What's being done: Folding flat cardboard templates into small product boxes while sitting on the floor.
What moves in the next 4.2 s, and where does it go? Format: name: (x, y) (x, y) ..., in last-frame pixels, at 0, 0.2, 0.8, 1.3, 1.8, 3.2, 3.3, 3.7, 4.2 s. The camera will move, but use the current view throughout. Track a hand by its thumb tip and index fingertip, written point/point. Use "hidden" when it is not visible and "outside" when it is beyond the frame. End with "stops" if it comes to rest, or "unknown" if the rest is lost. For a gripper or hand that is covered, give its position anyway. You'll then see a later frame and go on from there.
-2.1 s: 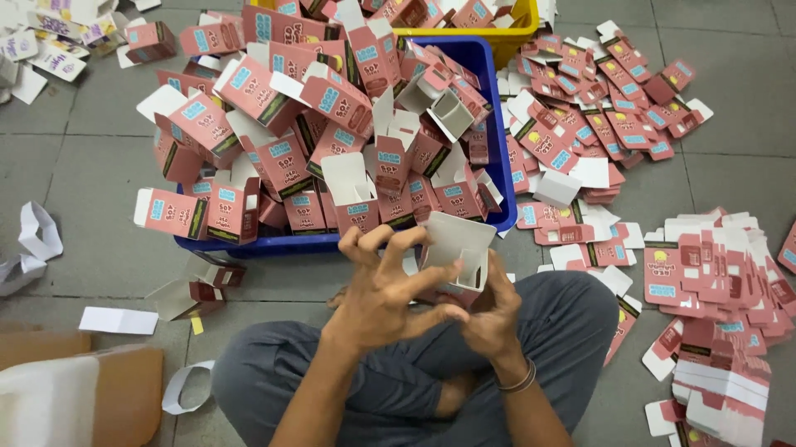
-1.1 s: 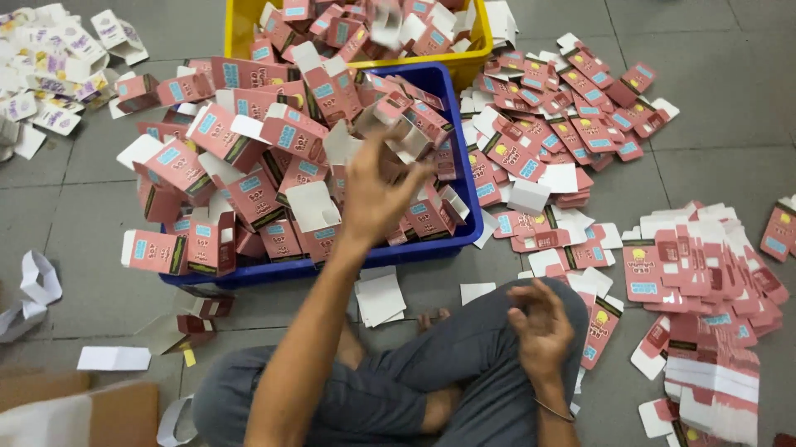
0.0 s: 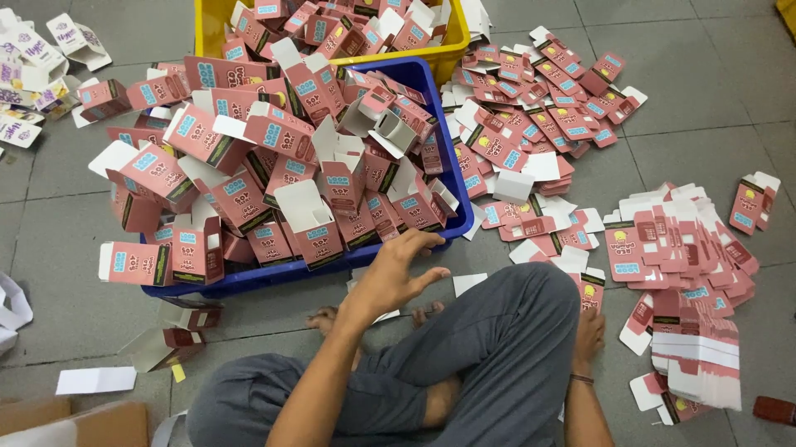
pink product box: (586, 288) (574, 277) (652, 247) (414, 226) (386, 227) (410, 246) (410, 245) (404, 248) (402, 255)
left hand: (448, 276)/(442, 244) (444, 276)/(439, 243) (439, 268)/(437, 235) (414, 253)/(418, 237) (388, 229)/(382, 189) (400, 239)/(379, 212) (400, 236)/(387, 202) (400, 238)/(393, 227) (397, 238)/(402, 229)
right hand: (576, 312)/(589, 315) (576, 309)/(595, 303) (646, 277)/(660, 282) (439, 268)/(441, 254) (461, 218)/(416, 166) (405, 257)/(422, 222) (410, 254)/(447, 212) (399, 267)/(424, 222) (400, 265)/(420, 224)

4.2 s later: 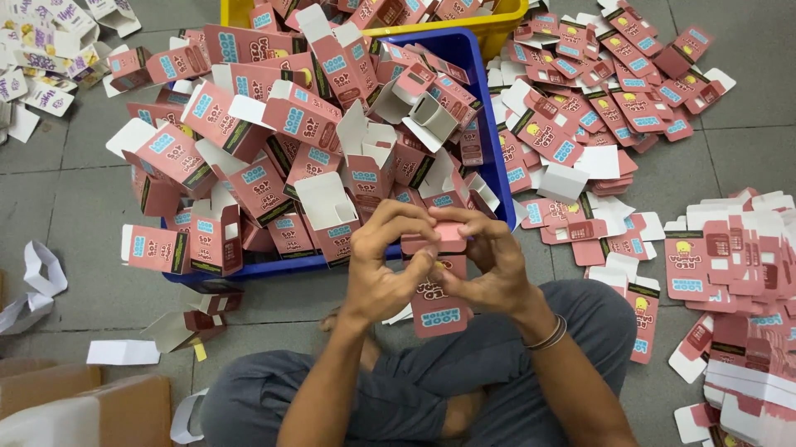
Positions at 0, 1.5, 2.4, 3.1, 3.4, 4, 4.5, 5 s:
pink product box: (438, 278) (487, 262) (536, 163) (558, 234) (618, 350) (595, 380) (603, 407) (603, 407)
white cardboard insert: (400, 306) (400, 306) (395, 281) (406, 277) (409, 276) (453, 291) (433, 293) (422, 302)
left hand: (432, 247)/(438, 240) (455, 338)/(458, 213) (402, 314)/(394, 278) (395, 305)/(393, 257) (395, 302)/(398, 259) (453, 332)/(449, 258) (415, 290)/(407, 272) (403, 288)/(404, 268)
right hand: (432, 273)/(458, 231) (490, 226)/(486, 179) (508, 206)/(546, 166) (551, 270)/(566, 234) (623, 361)/(629, 343) (604, 384)/(635, 356) (469, 297)/(466, 277) (444, 292)/(445, 262)

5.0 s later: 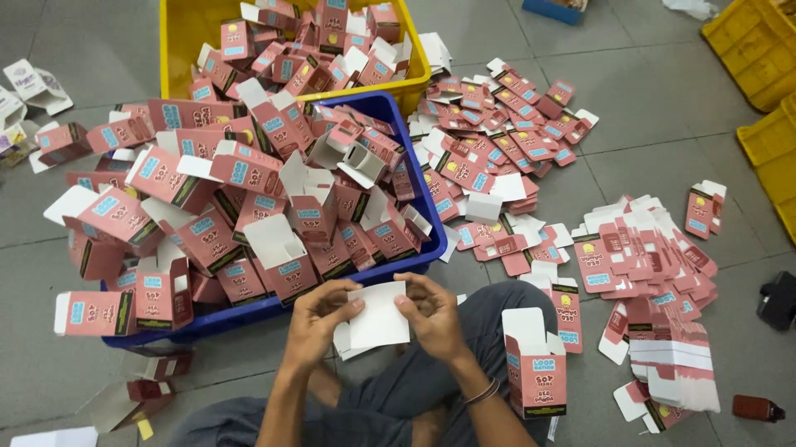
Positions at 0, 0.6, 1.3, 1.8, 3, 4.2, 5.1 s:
pink product box: (536, 368) (536, 368) (536, 368) (536, 368) (453, 343) (403, 307) (401, 278)
white cardboard insert: (378, 315) (392, 312) (381, 293) (372, 302) (364, 304) (402, 315) hidden
left hand: (360, 308)/(359, 289) (375, 322)/(378, 300) (379, 326)/(374, 302) (379, 329)/(365, 281) (364, 341)/(351, 268) (425, 360)/(409, 297) (397, 333)/(357, 251)
right hand: (396, 304)/(394, 278) (404, 294)/(404, 289) (402, 329)/(419, 277) (391, 326)/(418, 285) (453, 357)/(472, 311) (381, 347)/(408, 305) (489, 322)/(478, 272)

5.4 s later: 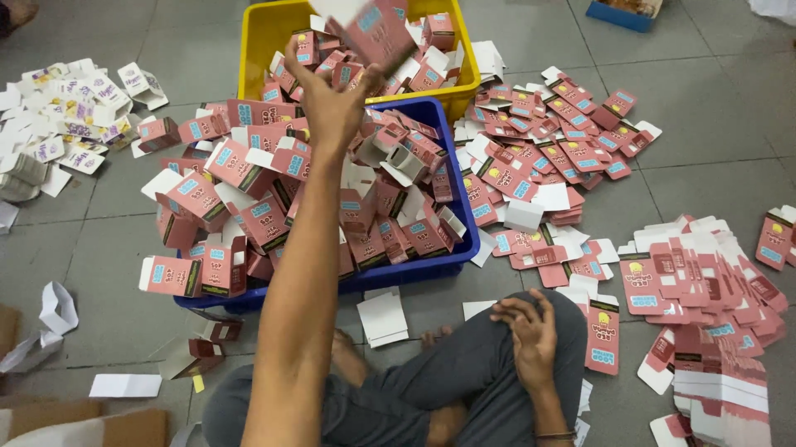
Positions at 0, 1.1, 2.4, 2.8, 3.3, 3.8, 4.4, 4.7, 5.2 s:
pink product box: (601, 333) (586, 309) (436, 283) (445, 288) (440, 326) (432, 320) (423, 324) (427, 330) (433, 334)
left hand: (377, 83)/(296, 41) (441, 307)/(437, 278) (411, 280)/(411, 243) (429, 295)/(431, 258) (423, 301)/(422, 292) (432, 304)/(421, 293) (428, 299)/(429, 290) (436, 305)/(440, 283) (422, 302)/(433, 285)
right hand: (521, 317)/(531, 289) (573, 315)/(596, 312) (438, 284)/(457, 246) (460, 297)/(477, 241) (448, 321)/(453, 276) (437, 321)/(459, 273) (430, 320)/(440, 286) (439, 321)/(451, 292) (441, 322)/(453, 293)

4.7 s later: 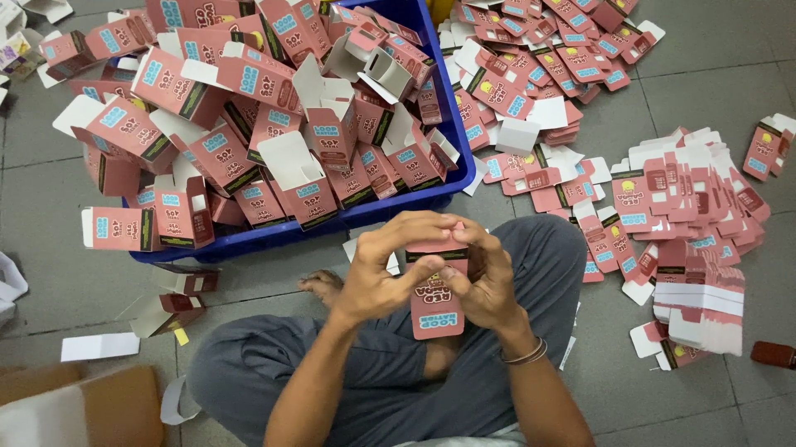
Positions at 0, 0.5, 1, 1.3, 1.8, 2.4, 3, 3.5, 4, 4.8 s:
pink product box: (437, 283) (443, 288) (444, 290) (461, 287) (477, 234) (504, 234) (551, 270) stops
white cardboard insert: (384, 255) (384, 255) (384, 255) (384, 255) (384, 255) (374, 256) (388, 239) (404, 253) (419, 262) (421, 243)
left hand: (448, 257)/(452, 232) (431, 254)/(443, 235) (432, 254)/(443, 221) (440, 307)/(454, 245) (448, 268)/(446, 230) (370, 283)/(364, 238) (400, 247)/(392, 232) (416, 253)/(407, 230) (400, 248)/(401, 242) (413, 277)/(411, 245)
right hand: (444, 269)/(456, 237) (447, 271)/(459, 239) (453, 258)/(461, 228) (465, 248)/(458, 210) (464, 265)/(483, 229) (492, 262)/(510, 236) (562, 280)/(620, 237) (425, 248)/(430, 229) (440, 243)/(436, 241) (439, 248)/(443, 246)

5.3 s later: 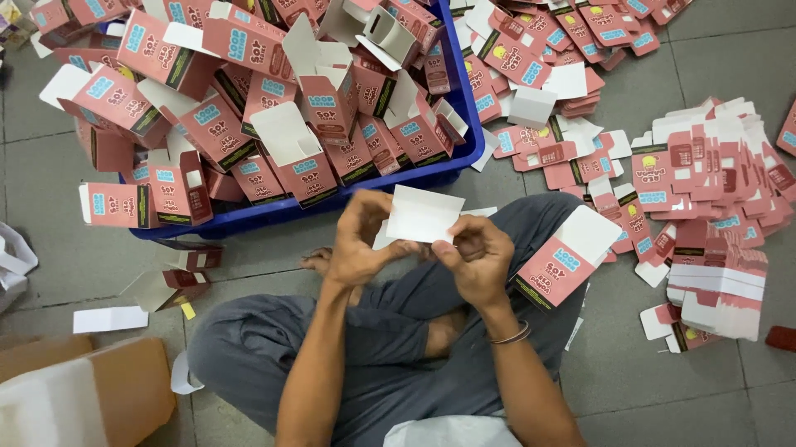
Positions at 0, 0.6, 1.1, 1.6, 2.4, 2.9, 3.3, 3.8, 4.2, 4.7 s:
pink product box: (566, 258) (566, 258) (584, 279) (532, 263) (376, 243) (389, 226) (428, 224) (423, 239) outside hidden
white cardboard insert: (424, 215) (389, 226) (380, 249) (369, 264) (359, 247) (389, 243) (432, 229) (426, 240) hidden hidden
left hand: (414, 245)/(395, 209) (394, 259)/(379, 196) (379, 264)/(372, 200) (365, 283)/(359, 220) (393, 284)/(353, 200) (414, 294)/(401, 224) (420, 274)/(401, 208) (410, 272)/(414, 209) outside (421, 317)/(432, 271)
right hand: (437, 240)/(451, 233) (482, 281)/(538, 247) (558, 285)/(639, 296) (492, 275)/(574, 259) (355, 260)/(444, 243) (362, 252)/(463, 229) (382, 256)/(492, 221) (461, 283)/(498, 215) (494, 245)/(510, 228) (611, 244)/(618, 239)

